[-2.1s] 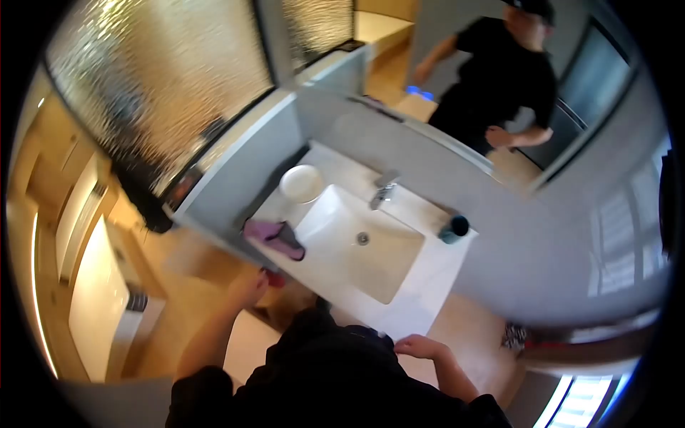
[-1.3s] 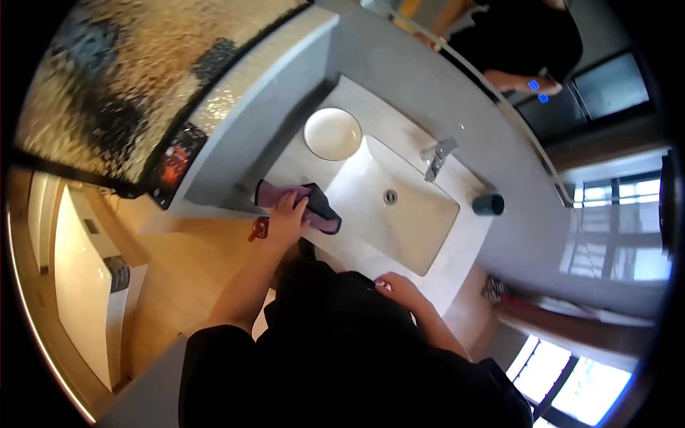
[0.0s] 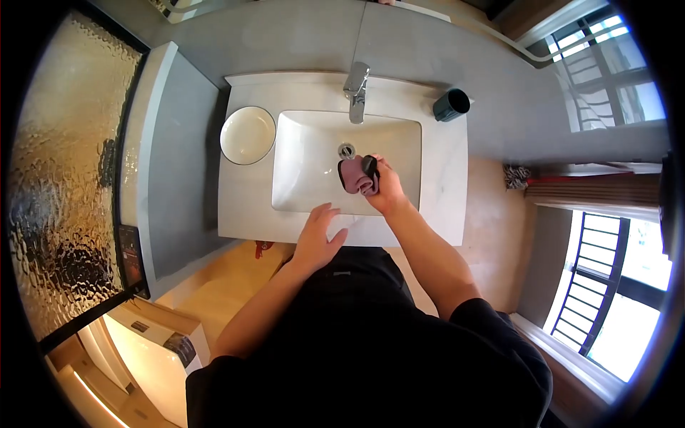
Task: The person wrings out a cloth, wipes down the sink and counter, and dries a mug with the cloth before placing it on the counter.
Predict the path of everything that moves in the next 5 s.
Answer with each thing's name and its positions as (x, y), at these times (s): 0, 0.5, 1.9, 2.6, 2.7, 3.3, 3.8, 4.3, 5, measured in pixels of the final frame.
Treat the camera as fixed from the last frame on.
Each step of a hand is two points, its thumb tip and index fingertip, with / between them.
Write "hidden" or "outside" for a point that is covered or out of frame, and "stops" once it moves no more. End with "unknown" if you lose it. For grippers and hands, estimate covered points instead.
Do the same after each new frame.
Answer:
purple and dark gray cloth: (359, 175) (353, 171) (347, 175) (357, 165) (347, 166) (338, 162) (377, 186) (371, 173) (415, 163)
left hand: (343, 232)/(336, 212) (346, 150)/(360, 152) (339, 148)/(348, 143) (317, 163)/(318, 158) (327, 157)/(328, 153) (336, 140)/(337, 152) (374, 163)/(374, 173) (347, 169)/(344, 157) (285, 205)/(284, 196)
right hand: (373, 161)/(370, 156) (357, 154)/(351, 155) (352, 142)/(343, 149) (363, 145)/(359, 152) (355, 148)/(347, 152) (410, 186)/(393, 181) (389, 191)/(384, 179) (381, 152)/(370, 160) (430, 145)/(422, 153)

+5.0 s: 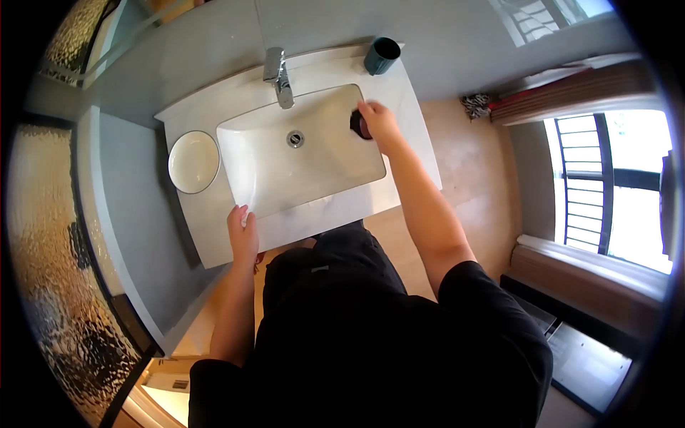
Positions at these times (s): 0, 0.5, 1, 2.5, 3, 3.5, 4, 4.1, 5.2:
purple and dark gray cloth: (361, 124) (412, 177) (259, 228) (367, 147) (279, 331) (325, 313) (293, 326) (297, 329) (300, 293)
left hand: (251, 214)/(246, 206) (245, 229)/(241, 219) (244, 239)/(239, 228) (290, 312)/(286, 306) (282, 324)/(286, 321) (333, 300)/(319, 303) (289, 311)/(280, 320) (291, 315)/(285, 325) (294, 293)/(286, 295)
right hand: (369, 100)/(363, 111) (396, 194)/(405, 174) (280, 249)/(263, 237) (369, 143)/(365, 143) (250, 280)/(246, 275) (290, 248)/(281, 242) (283, 275)/(269, 270) (284, 277)/(268, 273) (279, 269)/(266, 260)

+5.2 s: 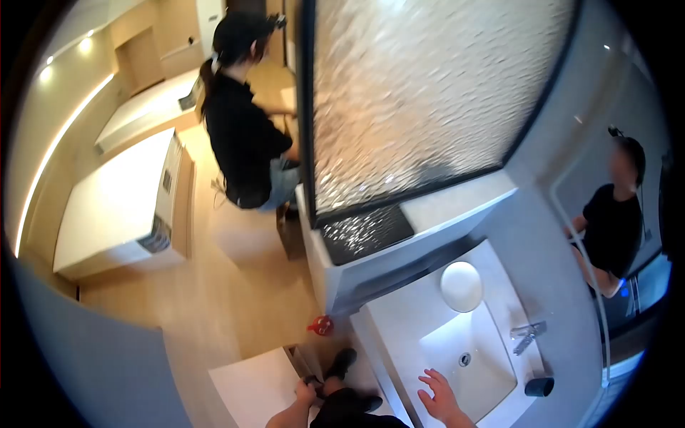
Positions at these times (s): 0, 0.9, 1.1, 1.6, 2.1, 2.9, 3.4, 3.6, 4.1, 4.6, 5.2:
purple and dark gray cloth: (312, 385) outside outside outside outside (509, 426) (526, 384) (520, 364) (502, 324) (478, 332) (438, 392)
teal ribbed mug: (538, 387) (538, 387) (538, 387) (538, 387) (538, 387) (539, 386) (452, 397) (442, 389) (410, 366) (382, 317) (443, 318)
left hand: (313, 379)/(307, 371) outside/(508, 417) outside (488, 426)/(487, 421) (415, 424)/(412, 421) (537, 393)/(531, 393) (442, 405)/(438, 412) (431, 401)/(427, 408) (399, 379)/(395, 387) (371, 330)/(368, 337) (431, 324)/(426, 332)
right hand: (420, 392)/(422, 379) outside outside outside (500, 426)/(512, 421) (501, 424)/(514, 420) (520, 372)/(533, 366) (511, 355)/(523, 345) (497, 320)/(501, 313) (474, 344)/(477, 334) (422, 398)/(427, 391)

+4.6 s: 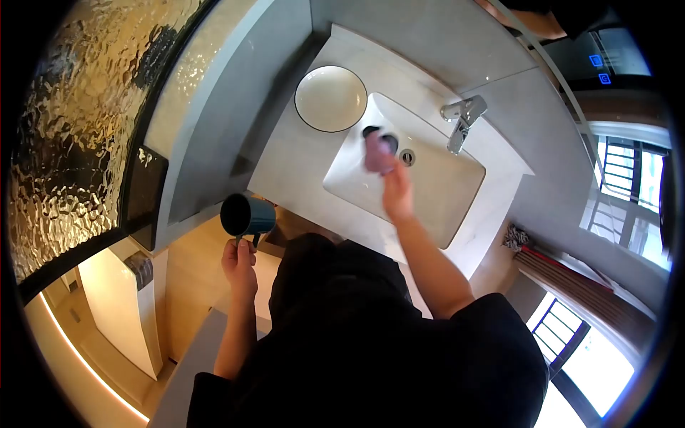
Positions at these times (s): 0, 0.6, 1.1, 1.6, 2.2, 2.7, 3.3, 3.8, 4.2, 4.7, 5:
purple and dark gray cloth: (379, 151) (381, 231) (475, 269) (530, 298) (500, 282) (484, 279) (476, 305) (504, 268) (545, 294) (483, 274) (492, 294)
teal ribbed mug: (247, 216) (305, 180) (437, 196) (481, 234) (477, 247) (447, 229) (450, 215) (458, 213) (480, 239) (483, 252) (491, 269)
left hand: (243, 241)/(247, 248) (285, 201)/(287, 213) (418, 211)/(411, 216) (462, 263)/(457, 261) (452, 283)/(454, 280) (423, 240)/(409, 252) (434, 233)/(419, 241) (448, 243)/(436, 240) (465, 252)/(457, 254) (473, 267)/(465, 266) unknown
right hand: (381, 169)/(379, 154) (366, 247)/(366, 238) (484, 272)/(482, 269) (539, 279)/(545, 280) (502, 284)/(495, 260) (487, 286)/(497, 276) (481, 282)/(490, 273) (528, 266)/(530, 255) (529, 304)/(560, 277) (483, 282)/(500, 276) (519, 284)/(518, 289)

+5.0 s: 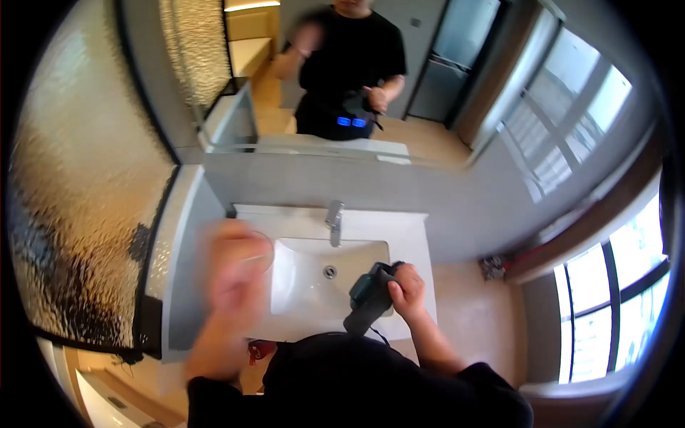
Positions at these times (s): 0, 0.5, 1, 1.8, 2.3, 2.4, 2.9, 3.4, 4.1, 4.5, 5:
purple and dark gray cloth: (372, 301) (374, 305) (363, 313) (361, 311) (363, 284) (358, 293) (360, 311) (355, 307) (358, 301) (336, 315) (379, 293)
teal ribbed mug: (366, 289) (363, 299) (352, 309) (352, 305) (353, 278) (347, 287) (345, 297) (339, 290) (336, 282) (329, 293) (371, 274)
right hand: (387, 281)/(396, 286) (382, 292)/(394, 298) (370, 301)/(379, 304) (366, 301)/(377, 302) (383, 274)/(377, 273) (375, 289)/(369, 283) (359, 326)/(354, 319) (351, 302)/(353, 296) (352, 301)/(349, 293) (343, 318)/(351, 307) (393, 274)/(390, 269)

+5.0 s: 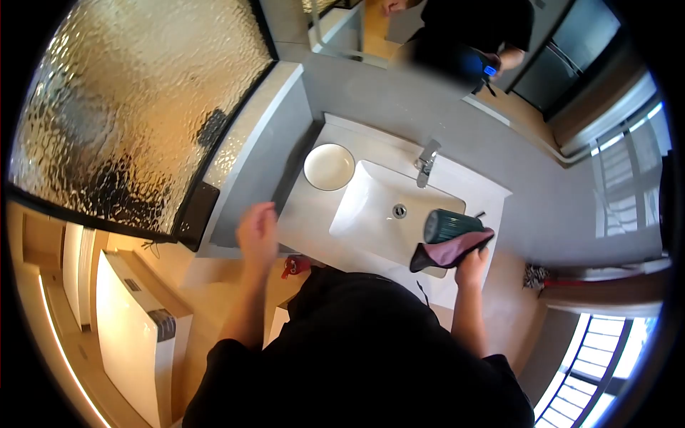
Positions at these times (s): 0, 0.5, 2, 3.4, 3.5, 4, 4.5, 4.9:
purple and dark gray cloth: (451, 251) (425, 248) (422, 256) (415, 252) stops
teal ribbed mug: (451, 229) (422, 227) (418, 239) (410, 236) stops
left hand: (273, 217)/(272, 209) (203, 228)/(190, 219) (205, 224)/(188, 209) (177, 240)/(179, 240) (179, 239)/(181, 238) (186, 235)/(182, 233) (180, 235)/(182, 234) (171, 245)/(165, 243)
right hand: (472, 237)/(469, 231) (444, 231)/(439, 231) (436, 240)/(433, 245) (430, 237)/(425, 240) stops

